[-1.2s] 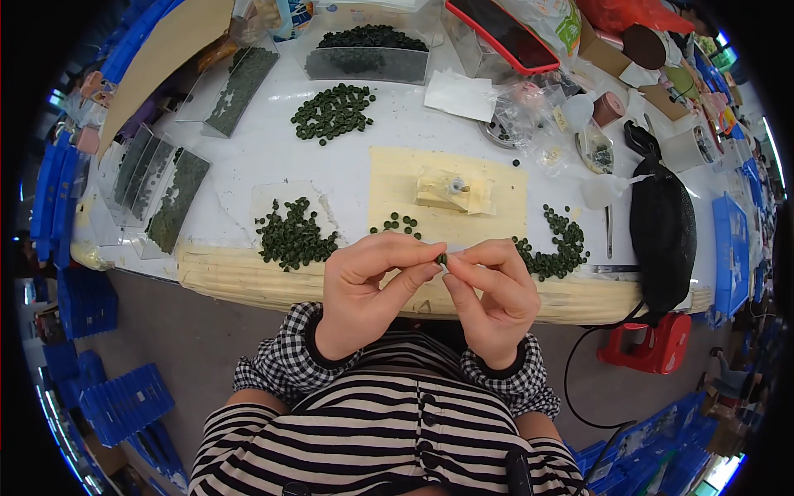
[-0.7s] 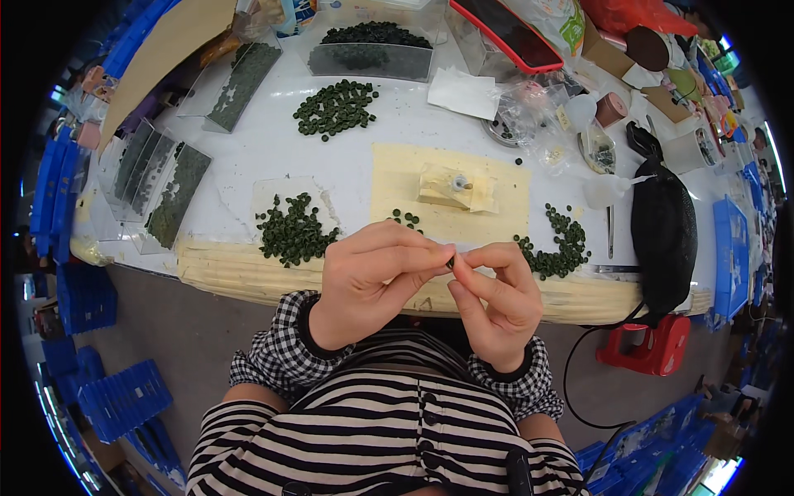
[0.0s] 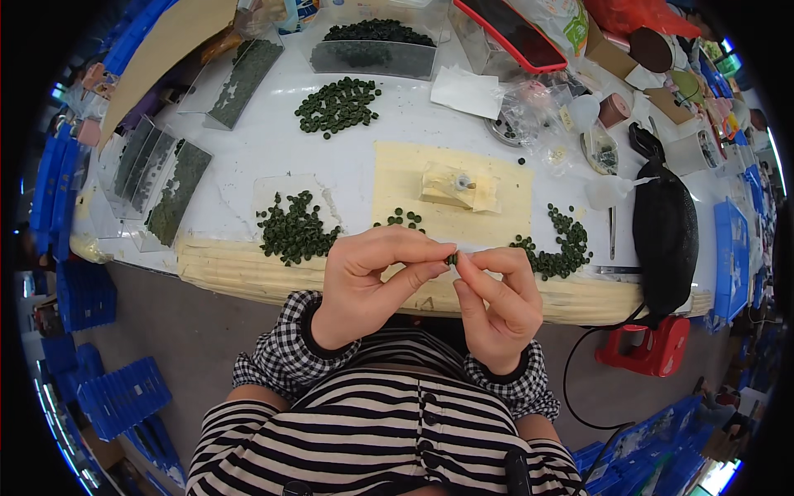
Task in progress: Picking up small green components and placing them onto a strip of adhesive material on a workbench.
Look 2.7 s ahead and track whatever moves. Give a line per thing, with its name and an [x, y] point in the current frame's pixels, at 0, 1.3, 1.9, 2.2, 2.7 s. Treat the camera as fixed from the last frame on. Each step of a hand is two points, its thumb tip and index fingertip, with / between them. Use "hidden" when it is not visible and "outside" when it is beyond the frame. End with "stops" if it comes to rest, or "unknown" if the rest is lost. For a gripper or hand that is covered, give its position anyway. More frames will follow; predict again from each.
small round green component: [452, 258] [445, 259] [435, 252] [436, 251] [424, 242]
left hand: [437, 269]/[448, 249] [431, 266]/[439, 248] [421, 264]/[428, 245] [419, 262]/[426, 244] [411, 254]/[417, 233]
right hand: [452, 281]/[456, 257] [442, 282]/[446, 260] outside/[550, 495] outside unknown

